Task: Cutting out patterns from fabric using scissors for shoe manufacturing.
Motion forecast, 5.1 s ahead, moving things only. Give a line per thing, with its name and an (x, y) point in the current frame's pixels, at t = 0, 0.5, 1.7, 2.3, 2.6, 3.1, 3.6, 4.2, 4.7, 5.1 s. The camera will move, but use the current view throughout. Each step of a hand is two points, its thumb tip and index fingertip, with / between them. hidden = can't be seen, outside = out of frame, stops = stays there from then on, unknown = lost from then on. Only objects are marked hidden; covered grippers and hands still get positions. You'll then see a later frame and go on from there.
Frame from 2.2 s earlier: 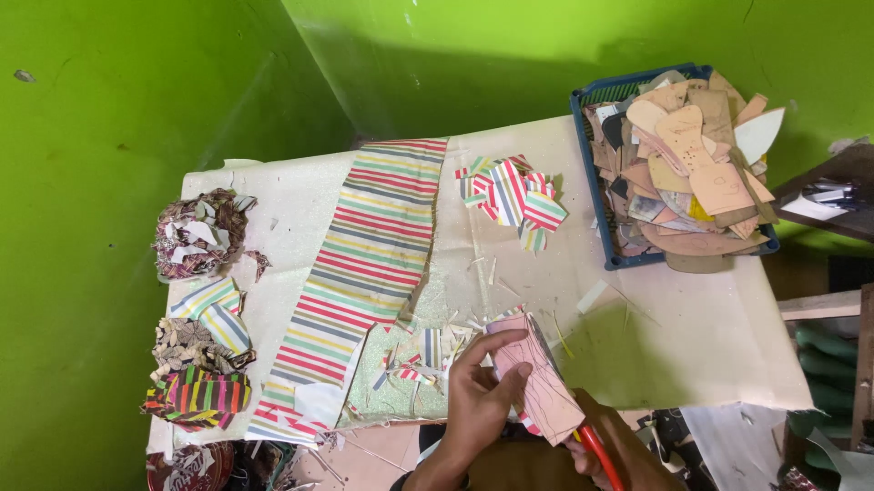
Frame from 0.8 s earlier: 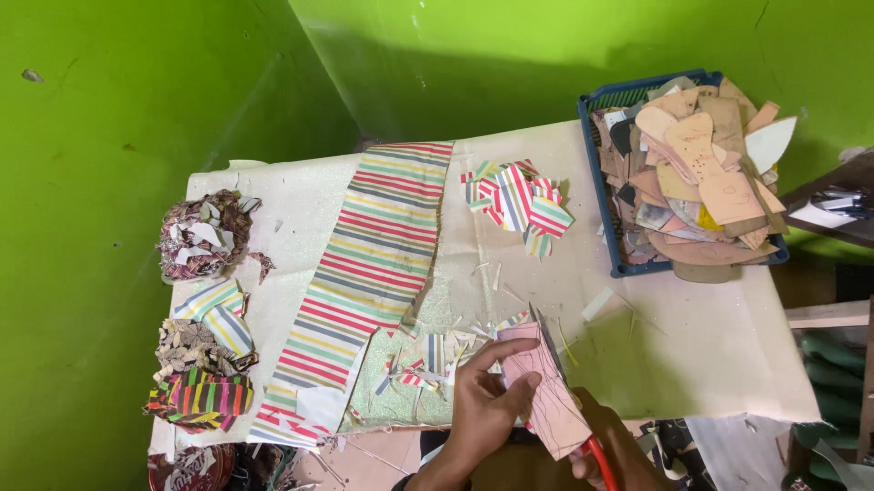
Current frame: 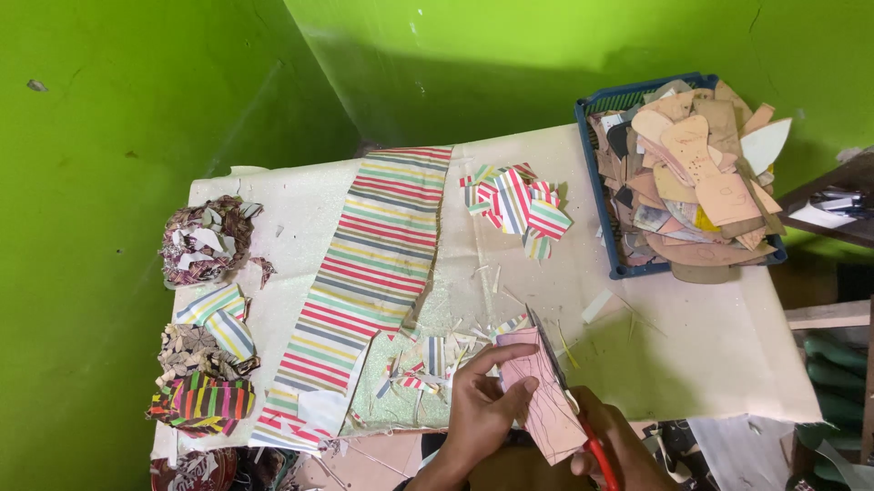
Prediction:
scissors with red and yellow handles: (569, 397) (565, 398) (554, 399) (517, 372) (487, 353) (471, 335) (402, 300) (430, 304) (483, 310) (533, 306)
pink pattern template with striped fabric piece: (539, 391) (525, 384) (520, 397) (443, 385) (383, 357) (316, 338) (288, 346) (341, 312) (391, 331) (441, 340)
left hand: (536, 383)/(534, 354) (522, 376)/(518, 340) (513, 385)/(511, 347) (440, 374)/(442, 345) (378, 348)/(359, 300) (309, 333)/(270, 286) (279, 336)/(263, 310) (318, 308)/(297, 287) (375, 330)/(355, 320) (426, 341)/(406, 324)
right hand: (591, 416)/(571, 415) (590, 465)/(564, 410) (557, 464)/(542, 399) (525, 397)/(510, 390) (482, 388)/(496, 367) (463, 369)/(484, 348) (375, 339)/(384, 296) (392, 344)/(418, 307) (446, 332)/(479, 310) (501, 335)/(533, 309)

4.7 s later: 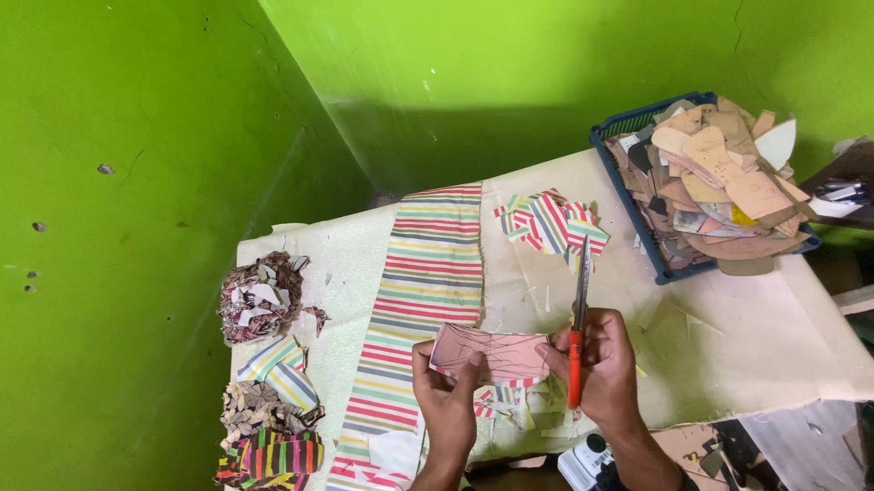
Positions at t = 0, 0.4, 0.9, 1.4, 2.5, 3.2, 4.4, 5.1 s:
scissors with red and yellow handles: (578, 323) (625, 314) (633, 338) (636, 354) (656, 336) (676, 430) (667, 434) (663, 427)
pink pattern template with striped fabric piece: (490, 355) (541, 357) (609, 398) (623, 425) (601, 447) (590, 438) stops
left hand: (476, 355)/(453, 348) (528, 360)/(504, 346) (598, 422)/(583, 366) (618, 447)/(617, 405) (619, 420)/(614, 417) (602, 410)/(602, 405) (603, 411)/(601, 410) (609, 418)/(591, 417)
right hand: (543, 350)/(573, 323) (597, 345)/(624, 317) (630, 370)/(643, 336) (643, 386)/(646, 350) (660, 381)/(661, 349) (711, 485)/(671, 424) outside/(680, 445) outside/(670, 436)

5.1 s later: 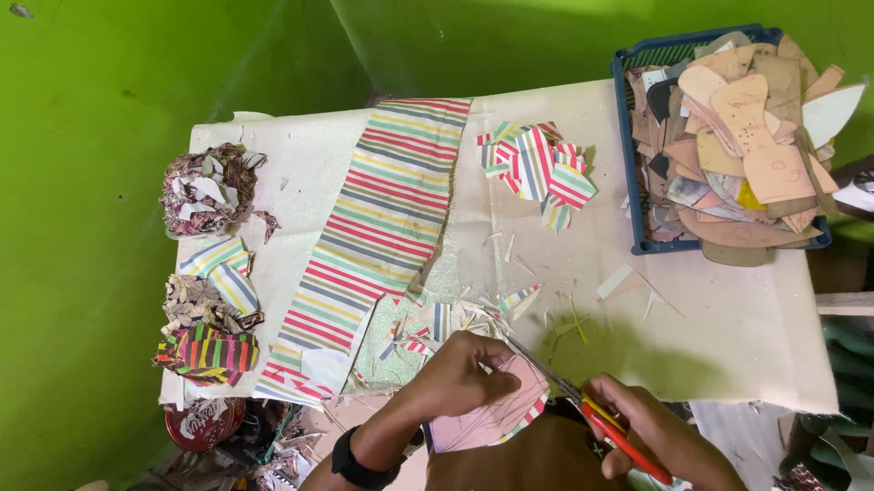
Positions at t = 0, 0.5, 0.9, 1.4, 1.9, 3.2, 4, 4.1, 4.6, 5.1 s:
scissors with red and yellow handles: (575, 397) (593, 384) (585, 392) (580, 395) (583, 404) (597, 382) (541, 305) (529, 302) (468, 297) (470, 345)
pink pattern template with striped fabric piece: (492, 402) (498, 399) (501, 407) (500, 410) (500, 418) (505, 369) (488, 332) (478, 329) (418, 316) (349, 285)
left hand: (515, 384)/(500, 378) (514, 383)/(512, 372) (509, 388)/(523, 371) (508, 392)/(521, 376) (513, 398)/(521, 385) (500, 333)/(502, 327) (482, 329)/(484, 312) (476, 333)/(477, 312) (425, 342)/(424, 298) (363, 309)/(353, 282)
right hand: (598, 483)/(582, 404) (596, 470)/(610, 356) (593, 477)/(603, 356) (585, 483)/(599, 364) (589, 485)/(608, 376) (587, 431)/(588, 372) (515, 344)/(528, 320) (506, 341)/(522, 319) (445, 331)/(463, 310) (456, 378)/(464, 347)

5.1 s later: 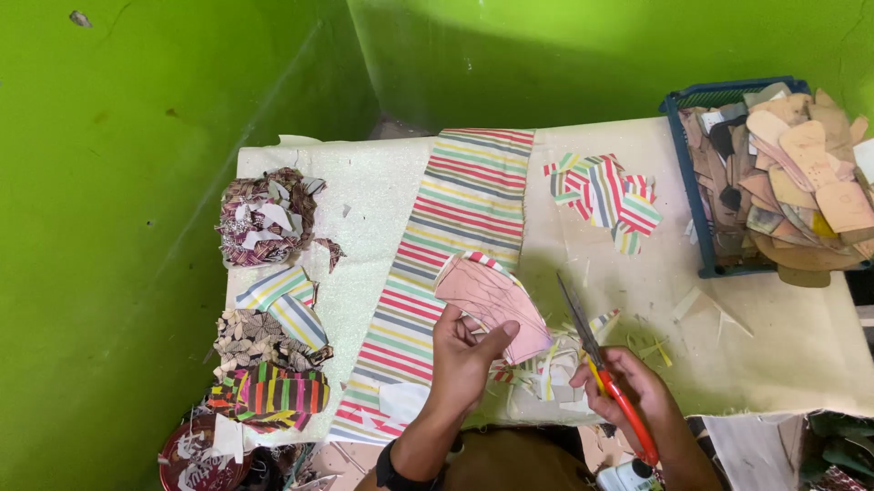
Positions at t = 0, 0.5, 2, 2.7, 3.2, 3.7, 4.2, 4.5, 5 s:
scissors with red and yellow handles: (598, 363) (623, 325) (600, 304) (595, 296) (590, 294) (595, 300) (592, 294) stops
pink pattern template with striped fabric piece: (493, 304) (527, 312) (532, 307) (527, 304) (526, 303) (516, 297) stops
left hand: (514, 328)/(496, 300) (528, 333)/(526, 303) (529, 319)/(529, 285) (523, 317)/(523, 286) (530, 315)/(529, 286) (520, 308)/(524, 279) stops
right hand: (589, 397)/(588, 365) (591, 353)/(607, 327) (576, 339)/(592, 314) (572, 334)/(590, 306) (573, 334)/(592, 307) (581, 337)/(593, 313) (572, 329)/(584, 310) (572, 327)/(580, 308) (570, 324)/(577, 307)

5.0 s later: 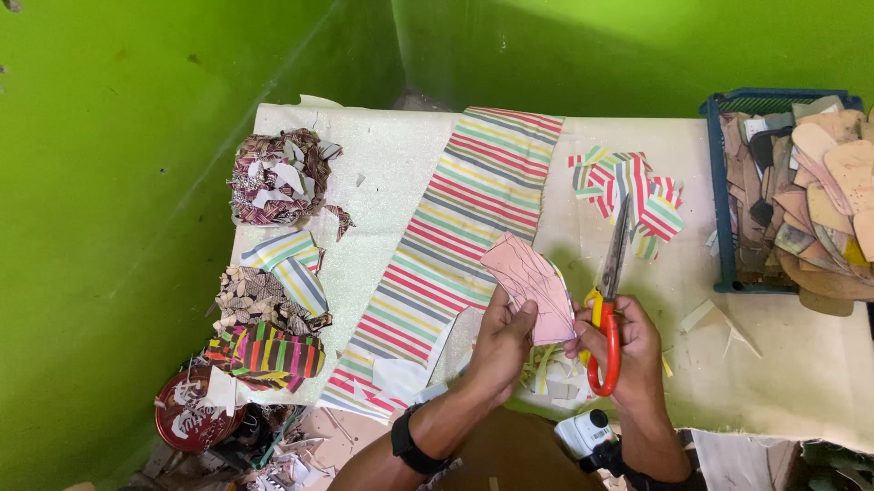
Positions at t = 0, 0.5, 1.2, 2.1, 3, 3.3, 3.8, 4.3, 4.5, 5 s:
scissors with red and yellow handles: (606, 295) (597, 295) (601, 297) (597, 311) (579, 318) (590, 315) (590, 315) (580, 316) (584, 321) (636, 335)
pink pattern template with striped fabric piece: (533, 289) (533, 288) (534, 287) (544, 298) (537, 310) (537, 310) (540, 309) (538, 305) (545, 309) (597, 322)
left hand: (533, 303)/(534, 271) (534, 303)/(533, 269) (533, 300)/(538, 277) (545, 314)/(552, 295) (530, 283)/(533, 275) (528, 286)/(530, 272) (525, 286)/(529, 275) (524, 283)/(526, 273) (532, 292)/(537, 285) (620, 343)/(608, 313)
right hand: (579, 323)/(589, 308) (576, 327)/(595, 307) (576, 325)/(590, 307) (571, 340)/(590, 319) (565, 352)/(578, 328) (570, 350)/(582, 330) (570, 350)/(580, 329) (564, 346)/(576, 327) (568, 349)/(581, 332) (622, 365)/(633, 348)

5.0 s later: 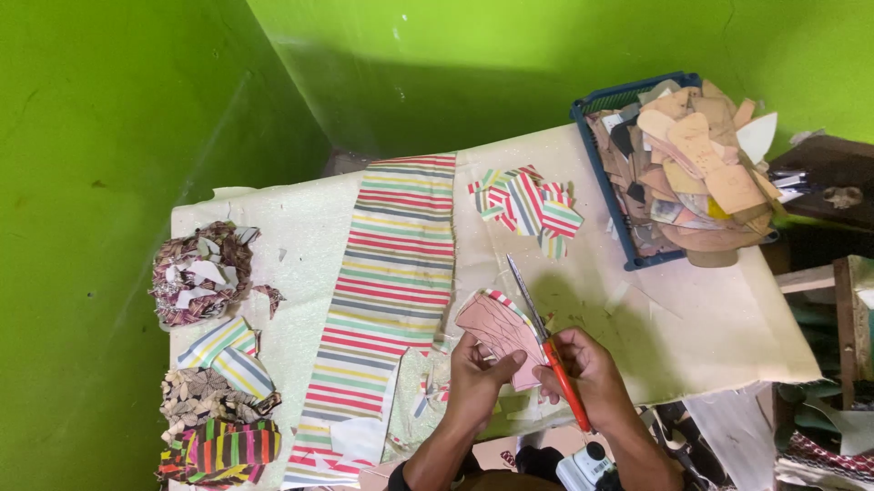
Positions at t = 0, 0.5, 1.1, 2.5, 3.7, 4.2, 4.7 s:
scissors with red and yellow handles: (544, 338) (634, 351) (667, 399) (685, 410) (667, 407) (688, 416) (682, 418)
pink pattern template with striped fabric piece: (503, 336) (567, 343) (600, 338) (598, 345) (609, 354) (610, 360) (613, 366)
left hand: (521, 352)/(507, 325) (591, 363)/(569, 343) (629, 355)/(602, 335) (626, 362)/(607, 356) (635, 368)/(624, 355) (635, 373)/(626, 362) (641, 381)/(631, 369)
right hand: (537, 370)/(546, 351) (629, 386)/(640, 370) (684, 427)/(665, 414) (756, 475)/(665, 428) (716, 456)/(661, 431) outside/(681, 441) outside/(664, 430)

